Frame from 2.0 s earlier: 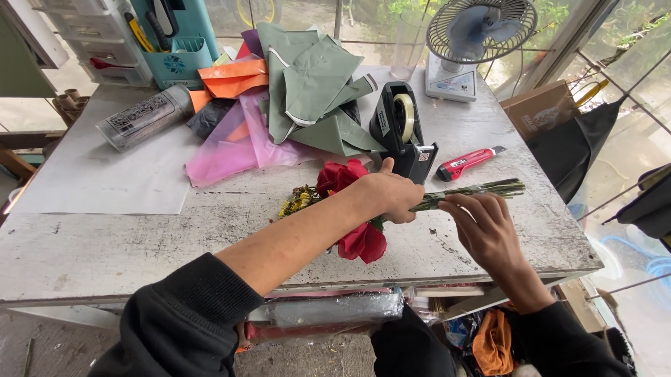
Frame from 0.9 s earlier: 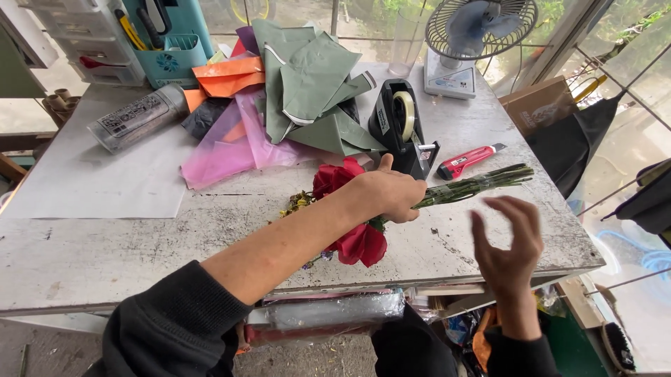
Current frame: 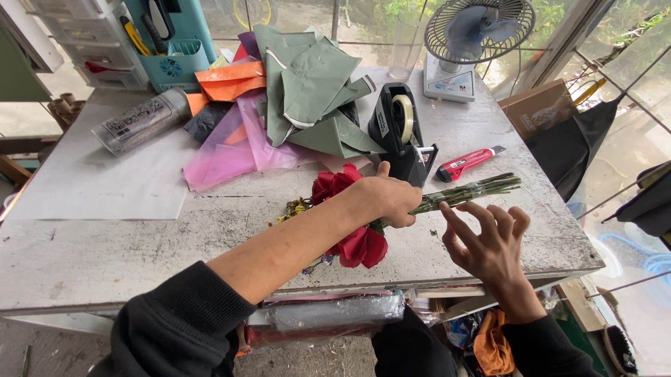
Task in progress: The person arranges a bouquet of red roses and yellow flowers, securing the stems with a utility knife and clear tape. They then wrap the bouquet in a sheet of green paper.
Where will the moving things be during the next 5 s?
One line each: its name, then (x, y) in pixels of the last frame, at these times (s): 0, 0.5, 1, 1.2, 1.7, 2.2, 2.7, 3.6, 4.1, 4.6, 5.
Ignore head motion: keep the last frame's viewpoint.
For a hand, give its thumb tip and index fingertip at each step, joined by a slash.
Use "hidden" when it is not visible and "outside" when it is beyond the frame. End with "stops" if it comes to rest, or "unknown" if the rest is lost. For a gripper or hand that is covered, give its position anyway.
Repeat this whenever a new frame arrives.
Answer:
left hand: (416, 216)/(404, 208) (419, 214)/(409, 199) (424, 210)/(421, 191) (429, 211)/(425, 193) (428, 215)/(418, 202) (428, 216)/(415, 208) (424, 218)/(414, 205) (409, 213)/(402, 198) (405, 216)/(405, 212) (408, 222)/(409, 224) (402, 233)/(408, 233)
right hand: (457, 221)/(445, 211) (429, 187)/(437, 168) (430, 147)/(432, 138) (433, 154)/(430, 147) (429, 152)/(427, 148) (428, 156)/(429, 149) (430, 156)/(427, 155) (426, 232)/(426, 229) (444, 246)/(477, 223) (494, 235)/(513, 214) (436, 235)/(436, 230)

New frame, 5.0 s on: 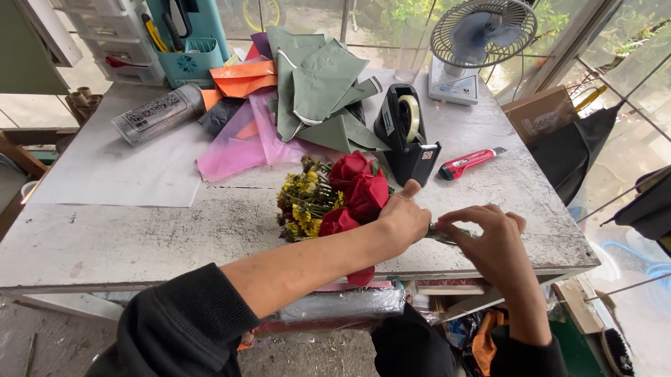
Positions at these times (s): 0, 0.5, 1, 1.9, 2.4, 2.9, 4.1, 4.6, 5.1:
bouquet of red roses and yellow flowers: (367, 213) (366, 211) (345, 199) (363, 204) (365, 200) (364, 200) (362, 238) (365, 235) (372, 238)
left hand: (406, 225)/(411, 226) (406, 218)/(406, 227) (383, 201)/(390, 206) (391, 213)/(408, 206) (388, 208)/(411, 189) (384, 205)/(385, 207) (397, 323)/(407, 332) (383, 310)/(397, 332) (382, 320)/(382, 331)
right hand: (438, 225)/(439, 220) (505, 192)/(500, 189) (474, 140)/(471, 138) (421, 234)/(419, 200) (426, 221)/(421, 196) (422, 226)/(421, 204) (403, 302)/(393, 296) (436, 293)/(422, 289) (407, 289)/(404, 280)

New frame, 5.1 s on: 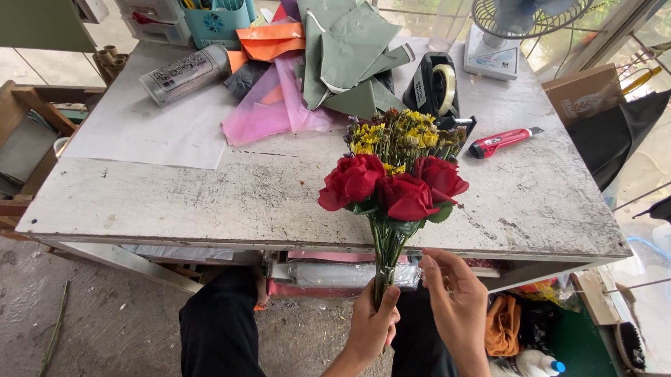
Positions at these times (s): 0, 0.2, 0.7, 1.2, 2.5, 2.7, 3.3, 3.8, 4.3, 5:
bouquet of red roses and yellow flowers: (393, 209) (393, 211) (392, 211) (391, 212) (380, 225) (378, 227) (371, 210) (369, 190) (379, 203) (384, 204)
left hand: (398, 289)/(396, 300) (399, 291)/(395, 300) (399, 289)/(399, 293) (399, 288)/(398, 294) (375, 300)/(373, 312) (375, 300)/(370, 312) (371, 294)/(369, 305) (389, 298)/(377, 276) (363, 367)/(377, 313) (217, 162)/(200, 143)
right hand: (426, 261)/(423, 252) (411, 256)/(410, 248) (400, 244)/(407, 243) (396, 238)/(401, 241) (482, 180)/(418, 179) (482, 175)/(433, 173) (483, 177)/(423, 186) (393, 239)/(411, 216) (372, 266)/(371, 281) (371, 302)/(372, 285)

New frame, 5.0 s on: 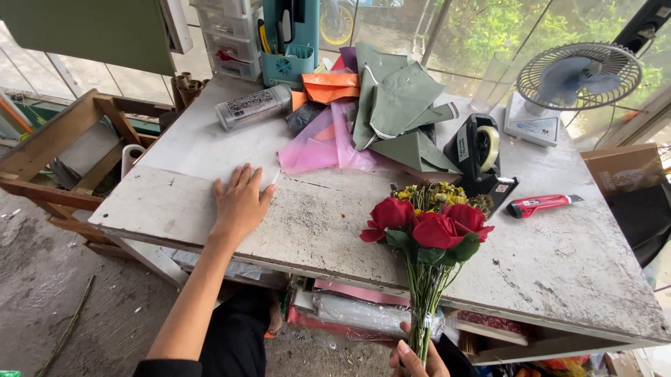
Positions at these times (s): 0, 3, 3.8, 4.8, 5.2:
folded green wrapping sheet with white border: (366, 99) (368, 176) (412, 221) (340, 220) (339, 243)
left hand: (273, 186)/(260, 167) (339, 243)/(339, 224) (386, 307)/(388, 270) (317, 274)/(329, 289) (318, 264)/(329, 280)
right hand: (400, 344)/(401, 327) (456, 338)/(455, 318) (425, 307)/(426, 299) (490, 316)/(481, 317) (459, 361)/(451, 341)

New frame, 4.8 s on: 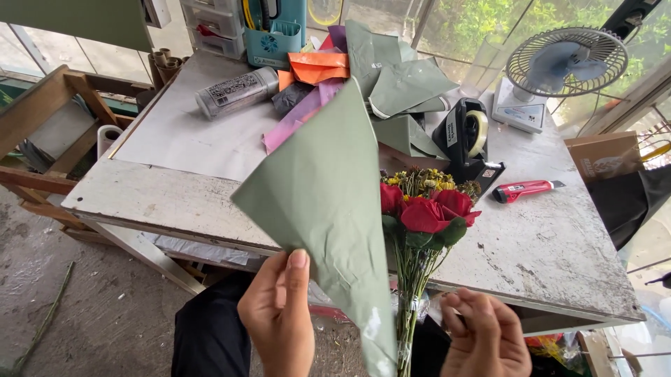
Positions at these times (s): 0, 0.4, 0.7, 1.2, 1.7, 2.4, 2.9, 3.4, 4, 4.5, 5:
bouquet of red roses and yellow flowers: (421, 237) (421, 237) (421, 237) (421, 237) (421, 237) (421, 237) (421, 237) (421, 237) (421, 237) (417, 237) (404, 228)
folded green wrapping sheet with white border: (327, 204) (326, 227) (327, 232) (322, 230) (327, 232) (326, 231) (323, 229) (323, 227) (290, 220) (319, 202) (326, 206)
left hand: (303, 259)/(315, 274) (304, 249)/(316, 265) (305, 251)/(319, 262) (297, 251)/(308, 266) (301, 251)/(312, 268) (299, 247)/(308, 267) (293, 244)/(302, 263) (290, 242)/(300, 259) (290, 237)/(293, 237) (353, 213)/(356, 199) (303, 243)/(276, 229)
right hand: (475, 299)/(467, 300) (443, 342)/(436, 324) (443, 353)/(434, 358) (415, 370)/(406, 361) (431, 339)/(430, 342) (405, 332)/(412, 325) (388, 338)/(387, 343) (380, 337)/(380, 303) (399, 319)/(435, 297) (400, 319)/(395, 323) unknown

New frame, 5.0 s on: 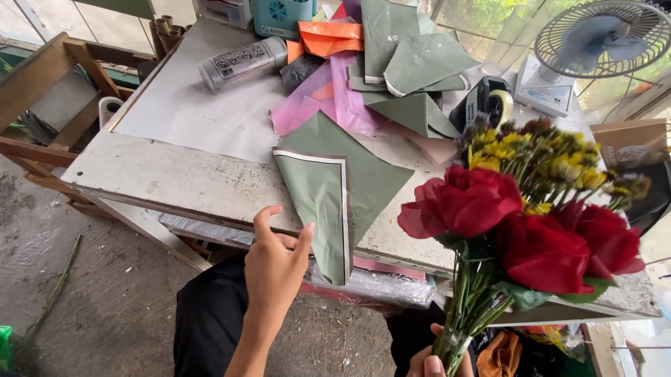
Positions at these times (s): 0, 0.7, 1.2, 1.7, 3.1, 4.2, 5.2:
bouquet of red roses and yellow flowers: (425, 213) (404, 189) (399, 206) (398, 209) (402, 210) (405, 210) (408, 208)
folded green wrapping sheet with white border: (335, 188) (362, 214) (364, 223) (365, 227) (369, 227) (374, 226) (374, 223)
left hand: (310, 227)/(282, 211) (363, 271)/(331, 239) (365, 268)/(369, 285) (375, 269)/(379, 284) (374, 254)/(370, 288) (373, 244)/(351, 276) (380, 260)/(358, 293)

